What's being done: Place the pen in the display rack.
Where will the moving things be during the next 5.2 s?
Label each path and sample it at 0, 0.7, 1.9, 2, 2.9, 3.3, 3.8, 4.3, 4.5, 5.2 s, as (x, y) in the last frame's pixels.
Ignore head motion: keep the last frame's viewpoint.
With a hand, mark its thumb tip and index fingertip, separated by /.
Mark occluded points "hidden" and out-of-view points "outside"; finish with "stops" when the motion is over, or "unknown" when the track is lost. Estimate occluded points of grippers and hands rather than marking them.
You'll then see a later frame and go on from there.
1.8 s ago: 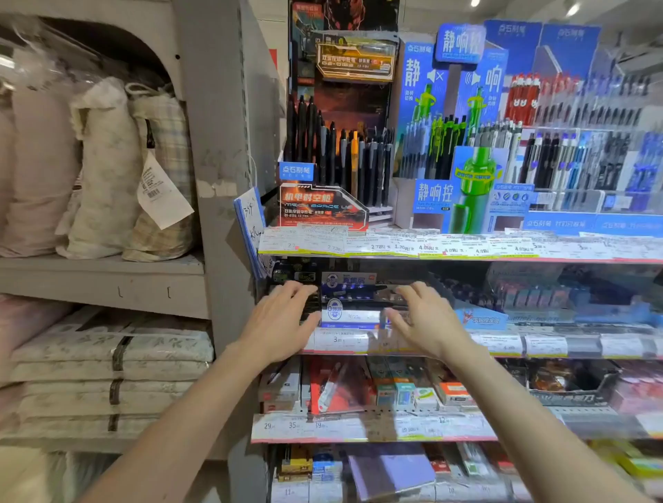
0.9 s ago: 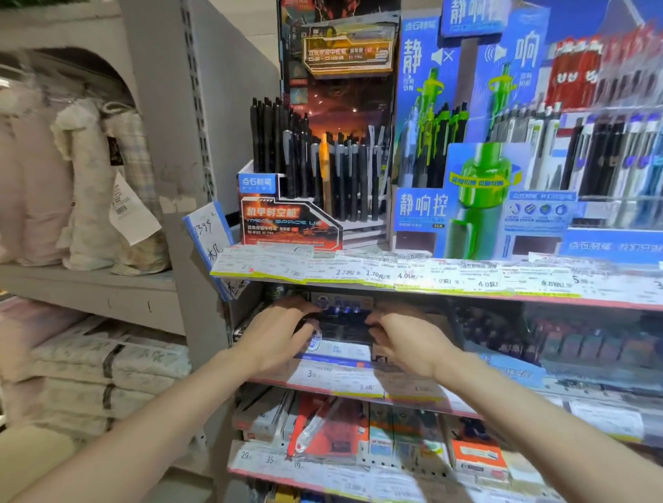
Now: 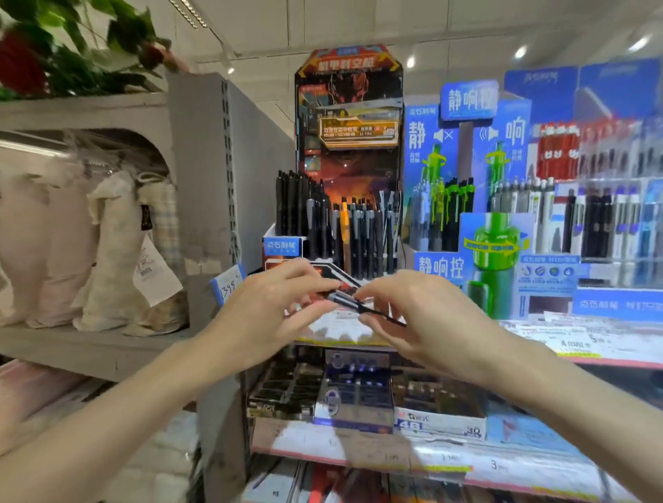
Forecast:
black pen with barcode label: (360, 307) (368, 235) (360, 234) stops
black pen with gray clip: hidden hidden hidden hidden (365, 374) (365, 374) (364, 375) (357, 381) (354, 389) (364, 315)
left hand: (331, 301)/(340, 280) (336, 284)/(337, 256) (334, 284)/(335, 256) (333, 283)/(333, 258) (319, 412)/(317, 396) (326, 402)/(319, 389) (325, 388)/(323, 383) (323, 385)/(326, 374) (320, 393)/(318, 383) (337, 311)/(337, 295)
right hand: (358, 315)/(354, 302) (363, 222)/(368, 219) (358, 248)/(363, 247) (355, 252)/(365, 245) (404, 421)/(406, 409) (401, 380)/(400, 376) (394, 374)/(386, 366) (394, 390)/(387, 381) (386, 392)/(383, 383) (360, 318)/(358, 308)

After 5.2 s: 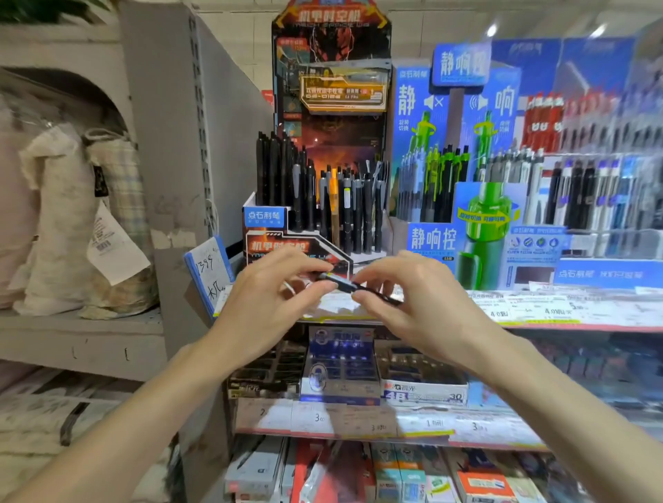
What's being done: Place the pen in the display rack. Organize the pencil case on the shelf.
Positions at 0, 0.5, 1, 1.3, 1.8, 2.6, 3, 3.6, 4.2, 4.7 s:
black pen with gray clip: (358, 288) (364, 217) (355, 210) stops
left hand: (331, 284)/(330, 267) (326, 260)/(320, 232) (323, 259)/(318, 233) (322, 258)/(319, 233) (321, 259)/(320, 231) (306, 259)/(313, 241) (266, 320)/(272, 308) (339, 396)/(332, 367) (354, 392)/(342, 378) (345, 386)/(339, 379)
right hand: (356, 291)/(352, 281) (360, 205)/(366, 195) (349, 194)/(353, 187) (346, 204)/(352, 197) (345, 222)/(350, 227) (338, 238)/(354, 219) (336, 325)/(336, 317) (383, 385)/(380, 377) (416, 370)/(408, 369) (408, 379)/(400, 373)

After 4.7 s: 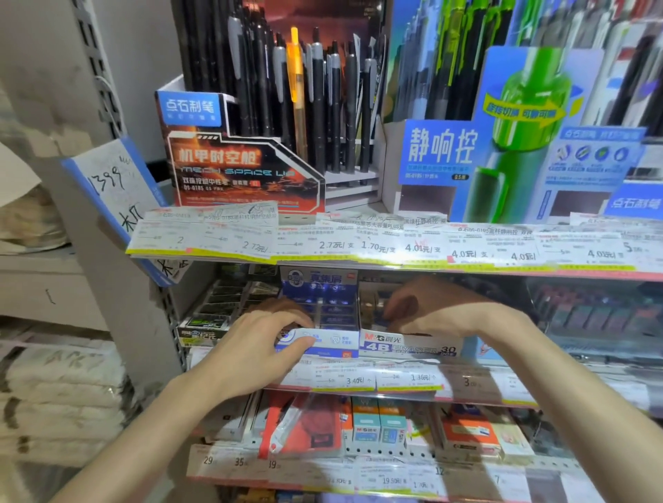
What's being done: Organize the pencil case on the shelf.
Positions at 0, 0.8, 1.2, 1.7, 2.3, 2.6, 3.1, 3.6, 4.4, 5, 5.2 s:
small dark wrapped eraser: hidden hidden hidden (383, 307) (377, 311) (328, 310) (328, 317) hidden hidden hidden hidden
left hand: (316, 337)/(312, 327) (304, 334)/(305, 315) (309, 333)/(314, 318) (309, 335)/(314, 321) (310, 335)/(314, 320) (309, 335)/(313, 320) (309, 335)/(313, 318) (313, 330)/(317, 307) (313, 329)/(318, 307) (310, 333)/(315, 311) (309, 334)/(314, 312)
right hand: (393, 329)/(385, 321) (347, 316)/(331, 320) (358, 308)/(333, 314) (394, 318)/(383, 322) (387, 314)/(377, 310) (338, 308)/(332, 306) (335, 317)/(331, 318) (380, 297)/(372, 290) (391, 295)/(383, 295) (339, 306)/(327, 312) (337, 311)/(329, 314)

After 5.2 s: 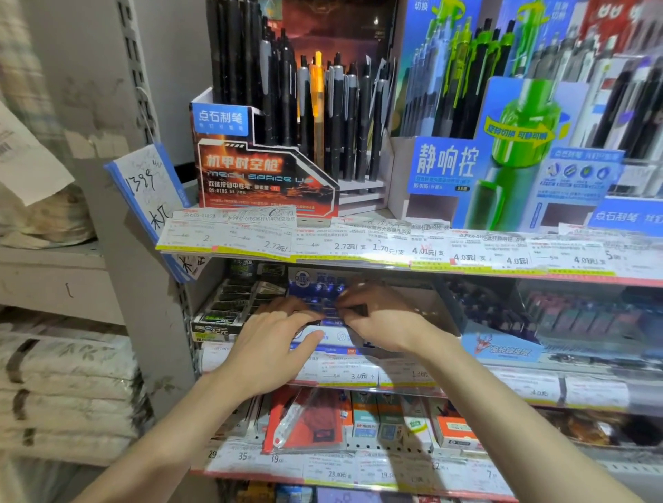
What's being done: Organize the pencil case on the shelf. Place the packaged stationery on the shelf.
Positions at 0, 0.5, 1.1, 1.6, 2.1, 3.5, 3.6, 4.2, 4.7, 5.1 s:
red packaged compass set: (305, 419) (305, 419) (305, 419) (305, 419) (305, 419) (305, 419) (305, 419) (305, 417) (311, 417) (326, 435)
left hand: (318, 330)/(321, 312) (290, 330)/(286, 308) (186, 329)/(191, 304) (178, 316)/(182, 297) (182, 323)/(189, 304) (263, 443)/(261, 424) (275, 453)/(276, 433) (277, 440)/(266, 421) (286, 449)/(277, 426) (299, 437)/(294, 420)
right hand: (343, 310)/(335, 314) (349, 326)/(351, 322) (304, 346)/(308, 334) (277, 329)/(281, 326) (232, 322)/(240, 313) (421, 451)/(417, 440) (423, 448)/(419, 439) (349, 428)/(351, 423) (334, 428)/(344, 419) (364, 460)/(364, 433)

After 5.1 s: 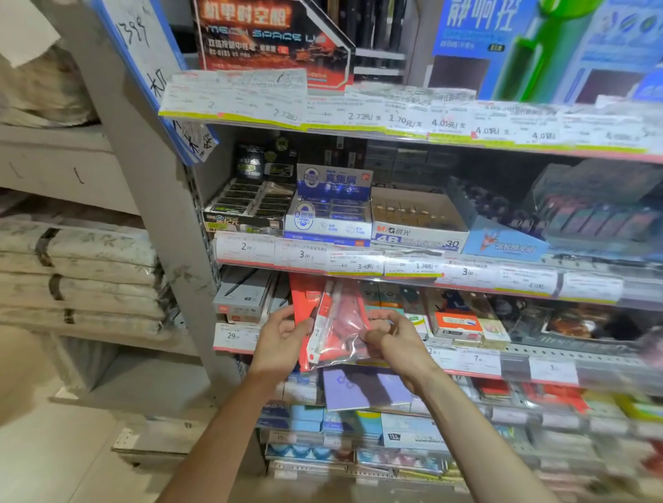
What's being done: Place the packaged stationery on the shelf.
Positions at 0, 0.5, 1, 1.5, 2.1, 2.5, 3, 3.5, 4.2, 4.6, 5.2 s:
red packaged compass set: (333, 322) (368, 374) (468, 414) (550, 469) (558, 409) (550, 390) (549, 389) (556, 398) stops
left hand: (309, 320)/(304, 307) (347, 383)/(345, 373) (459, 423)/(463, 426) (542, 484)/(531, 472) (543, 420)/(532, 398) (541, 401)/(540, 392) (537, 391)/(525, 373) (556, 426)/(543, 403) (463, 374)/(463, 362) (429, 327)/(425, 315) (446, 318)/(432, 311)
right hand: (366, 340)/(366, 320) (400, 415)/(403, 391) (506, 454)/(503, 428) outside/(596, 495) (587, 444)/(582, 410) (572, 404)/(569, 391) (565, 402)/(568, 382) (608, 429)/(604, 414) (546, 402)/(539, 391) (490, 336)/(485, 328) (472, 322)/(479, 318)

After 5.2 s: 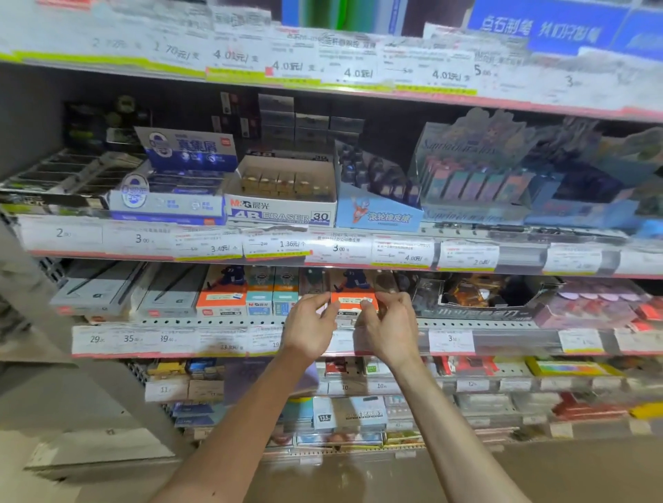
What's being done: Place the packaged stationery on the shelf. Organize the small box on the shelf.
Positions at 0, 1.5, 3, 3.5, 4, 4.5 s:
small orange and white box: (352, 296) (217, 287) stops
left hand: (339, 298)/(331, 291) (199, 286)/(203, 285) (75, 334)/(80, 318) (32, 297)/(38, 297) (53, 300)/(64, 302) (126, 304)/(132, 308)
right hand: (367, 300)/(378, 295) (234, 296)/(241, 286) (246, 337)/(253, 326) (91, 291)/(120, 277) (106, 300)/(120, 291) (175, 306)/(181, 305)

